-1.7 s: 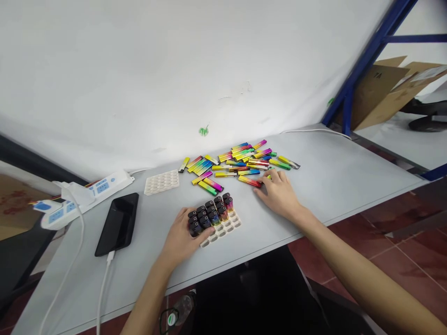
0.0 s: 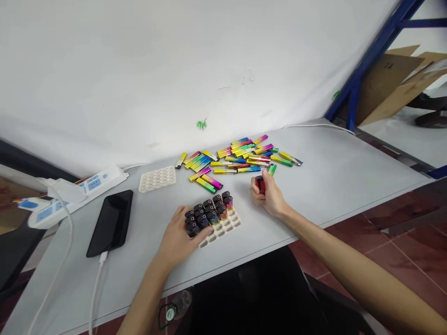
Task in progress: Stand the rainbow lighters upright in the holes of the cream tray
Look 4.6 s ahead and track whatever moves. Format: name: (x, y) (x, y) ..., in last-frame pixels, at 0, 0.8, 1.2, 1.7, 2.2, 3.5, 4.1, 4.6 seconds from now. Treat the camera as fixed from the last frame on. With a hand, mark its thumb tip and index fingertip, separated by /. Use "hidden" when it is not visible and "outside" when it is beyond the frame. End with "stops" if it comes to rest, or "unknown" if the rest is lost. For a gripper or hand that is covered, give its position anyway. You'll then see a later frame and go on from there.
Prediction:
red-yellow rainbow lighter: (261, 184) (245, 200) (235, 212) (232, 211) stops
green-yellow rainbow lighter: (272, 170) (272, 170) (272, 170) (272, 170) (270, 175) (263, 176) (262, 178) (252, 206)
left hand: (208, 225)/(202, 215) (208, 225)/(201, 215) (208, 225)/(202, 214) (209, 225)/(202, 214) (207, 224)/(201, 213) (207, 223)/(201, 215) (208, 224)/(200, 209) (206, 242)/(187, 209)
right hand: (259, 170)/(260, 192) (242, 199)/(243, 199) (234, 214)/(229, 206) (233, 214)/(234, 206) (270, 179)/(269, 173) (259, 164)/(261, 184) (261, 164)/(258, 184) (249, 201)/(249, 195)

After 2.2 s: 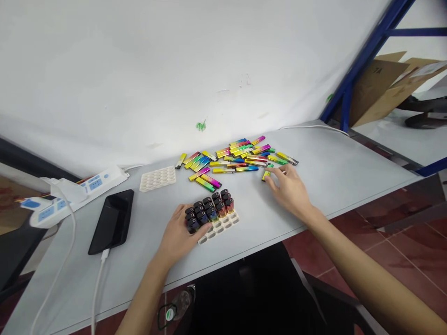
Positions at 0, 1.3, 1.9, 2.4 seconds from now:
green-yellow rainbow lighter: (267, 173) (259, 175) (258, 176) (249, 199)
left hand: (207, 222)/(201, 211) (206, 221)/(201, 213) (207, 222)/(200, 207) (205, 239)/(187, 208)
right hand: (267, 178)/(266, 172) (257, 164)/(259, 182) (258, 164)/(255, 183) (247, 198)/(247, 193)

